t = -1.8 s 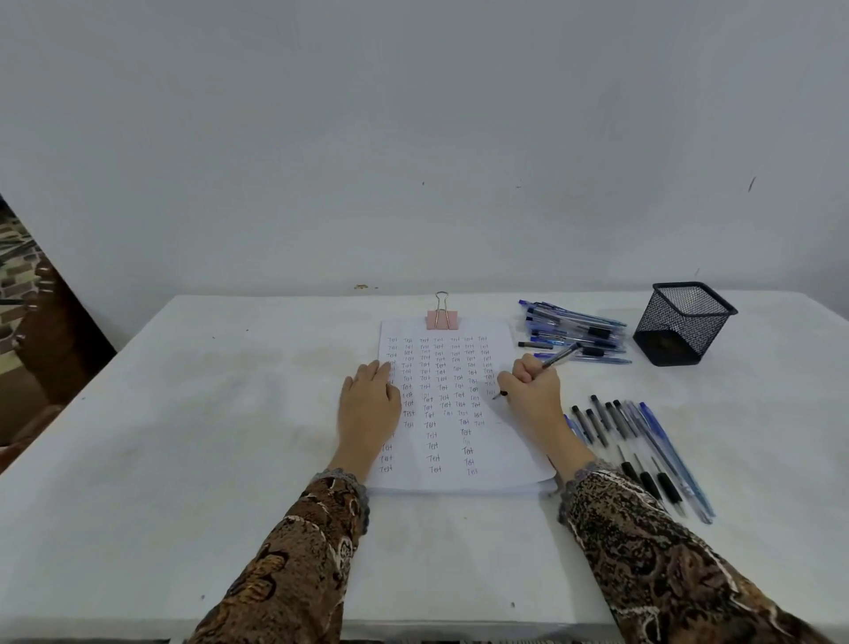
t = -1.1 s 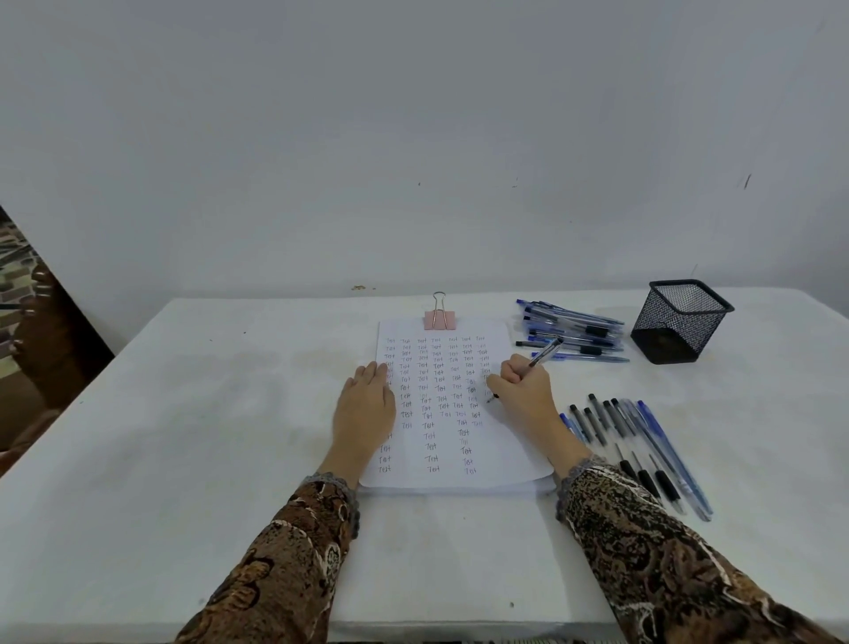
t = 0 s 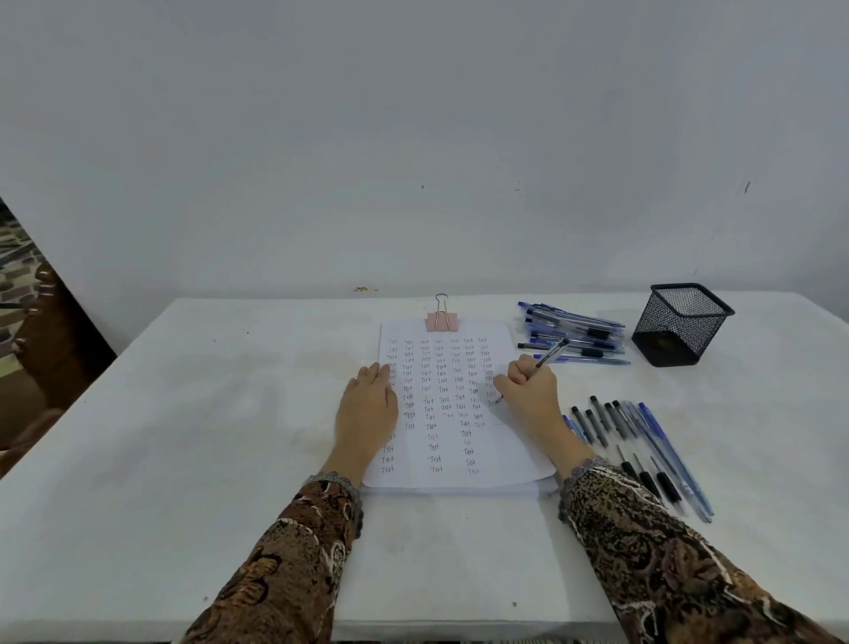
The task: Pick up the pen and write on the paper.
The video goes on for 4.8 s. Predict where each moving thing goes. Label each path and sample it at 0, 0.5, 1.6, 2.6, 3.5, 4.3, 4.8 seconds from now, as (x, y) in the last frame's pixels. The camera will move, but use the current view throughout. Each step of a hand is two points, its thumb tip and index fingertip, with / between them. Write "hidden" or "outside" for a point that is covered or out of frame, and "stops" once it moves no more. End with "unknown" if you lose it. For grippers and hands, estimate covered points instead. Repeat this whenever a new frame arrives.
clear pen with black grip: (533, 370) (532, 356) (679, 423) hidden (681, 452) stops
blue ballpoint pen: (582, 360) (582, 360) (582, 360) (583, 357) (517, 368) (530, 376) (533, 376)
right hand: (505, 384)/(528, 383) (543, 338)/(520, 349) (655, 410)/(663, 416) (560, 354)/(567, 348) (540, 341)/(500, 354) (499, 393)/(525, 386) (502, 393)/(528, 389)

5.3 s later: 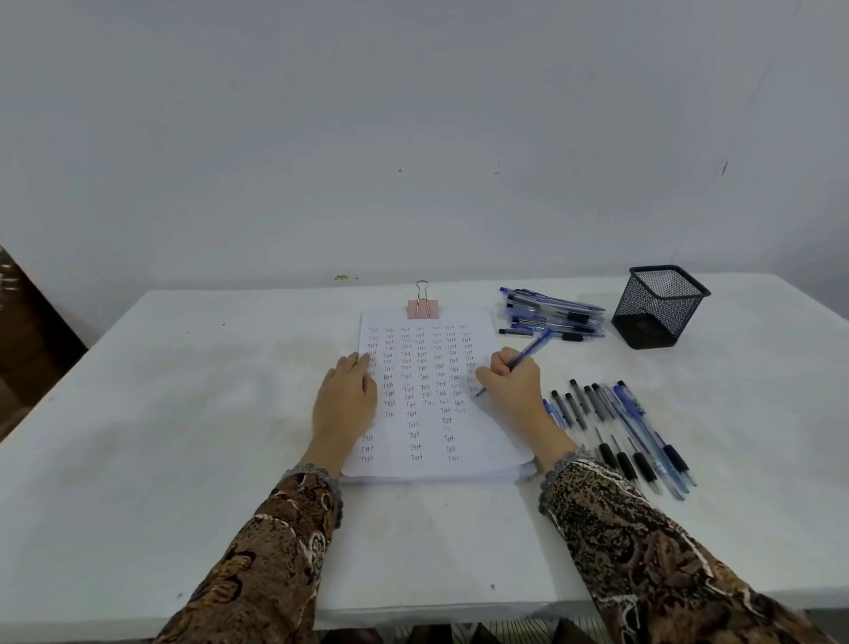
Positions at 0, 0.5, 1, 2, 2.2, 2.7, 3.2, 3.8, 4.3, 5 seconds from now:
blue ballpoint pen: (515, 363) (528, 362) (510, 367) (665, 426) stops
clear pen with black grip: (549, 335) (549, 335) (549, 335) (549, 335) (549, 335) (555, 344) (532, 344) (520, 372) (507, 356) (524, 371)
right hand: (485, 377)/(508, 375) (491, 369)/(519, 371) (525, 350)/(508, 342) (634, 388)/(647, 401) (642, 384)/(647, 384) (540, 343)/(533, 331) (572, 308)/(543, 344) (547, 331)/(524, 346) (523, 333)/(494, 332) (492, 384)/(521, 373)

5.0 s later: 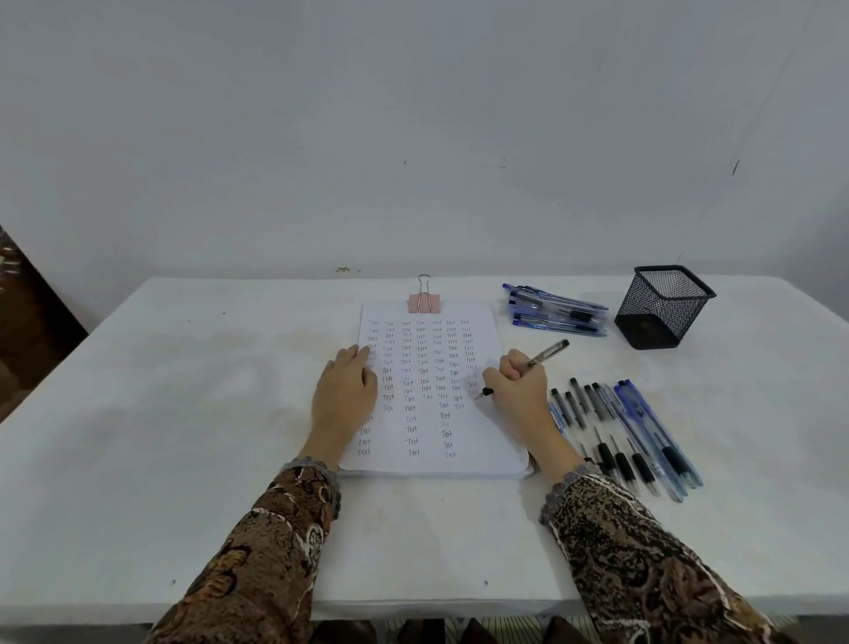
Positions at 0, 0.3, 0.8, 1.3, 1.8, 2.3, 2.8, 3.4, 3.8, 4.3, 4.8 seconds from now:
clear pen with black grip: (524, 368) (519, 367) (521, 367) (527, 367) (534, 369) (511, 362) (511, 378) (670, 421) hidden hidden hidden
right hand: (492, 381)/(521, 370) (486, 381)/(516, 375) (491, 379)/(519, 375) (494, 380)/(524, 374) (499, 376)/(530, 377) (518, 343)/(511, 338) (525, 353)/(510, 355) (653, 402)/(651, 408) (580, 333)/(569, 320) (537, 327)/(542, 313) (535, 335)/(536, 326)

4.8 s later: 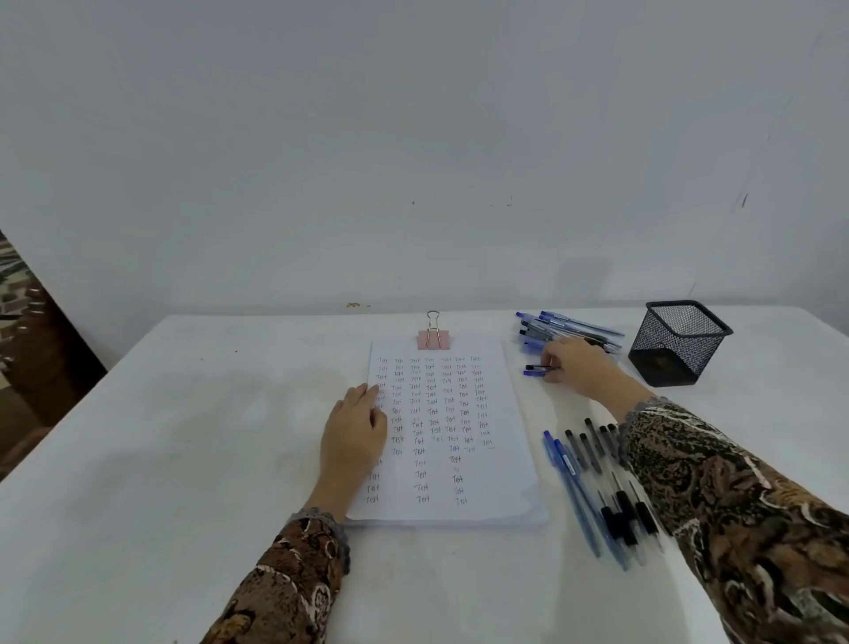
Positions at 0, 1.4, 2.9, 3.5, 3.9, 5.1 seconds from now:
gray pen with black grip: (568, 359) (537, 413) (521, 414) (523, 412) (545, 419) (535, 422)
clear pen with black grip: (568, 370) (550, 391) stops
light blue translucent pen: (565, 355) (559, 374) stops
right hand: (547, 372)/(547, 362) (498, 396)/(505, 395) (489, 414)/(516, 435) (495, 413)/(521, 433) (502, 405)/(522, 433) (539, 389)/(525, 405)

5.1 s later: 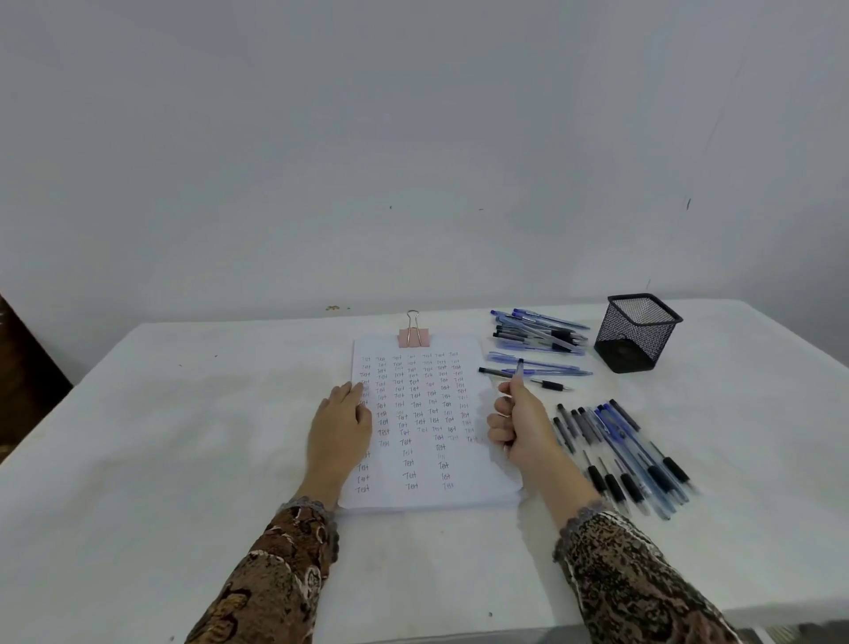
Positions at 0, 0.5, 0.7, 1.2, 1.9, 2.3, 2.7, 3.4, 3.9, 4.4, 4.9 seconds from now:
gray pen with black grip: (513, 405) (618, 444) stops
clear pen with black grip: (525, 378) (525, 378) (525, 378) (528, 357) (504, 406) (517, 398) (516, 407) (509, 408) (506, 407) (513, 407) (526, 404)
right hand: (516, 377)/(504, 392) (615, 434)/(618, 427) (606, 400)/(607, 393) (531, 356)/(525, 352) (543, 370)/(512, 391) (481, 388)/(486, 392) (481, 428)/(505, 423) (478, 428)/(503, 428) (478, 426)/(501, 423) (485, 425)/(506, 423) (486, 411)/(515, 417)

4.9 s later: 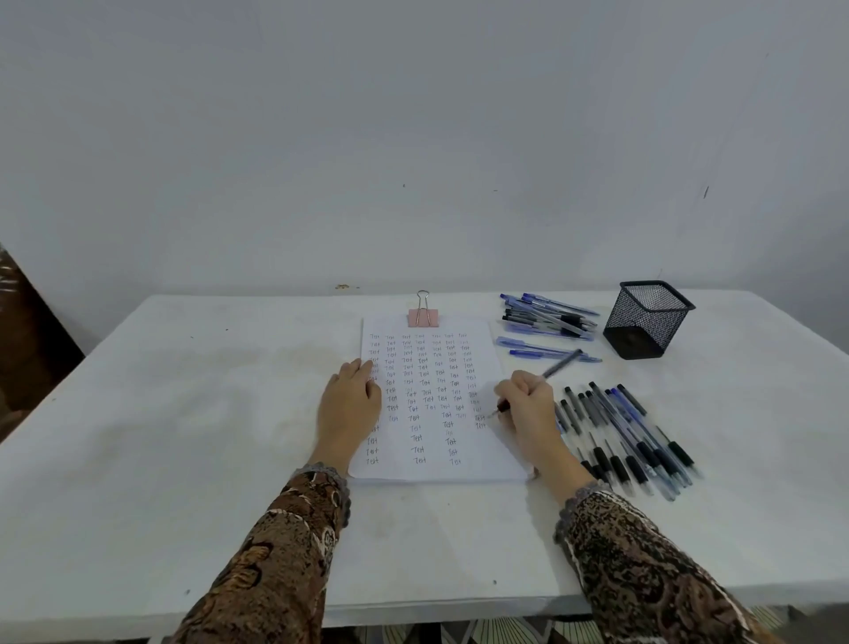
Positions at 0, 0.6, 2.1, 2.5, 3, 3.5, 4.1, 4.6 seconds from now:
clear pen with black grip: (536, 384) (505, 391) hidden hidden hidden hidden hidden hidden
blue ballpoint pen: (554, 356) (554, 356) (555, 354) (554, 323) (511, 392) (524, 374) (525, 388) (524, 399)
right hand: (494, 391)/(523, 396) (511, 362)/(499, 365) (554, 345)/(545, 345) (541, 315)/(533, 322) (557, 367)/(533, 392) (552, 364)/(504, 352) (485, 390)/(505, 390) (491, 417)/(518, 413)

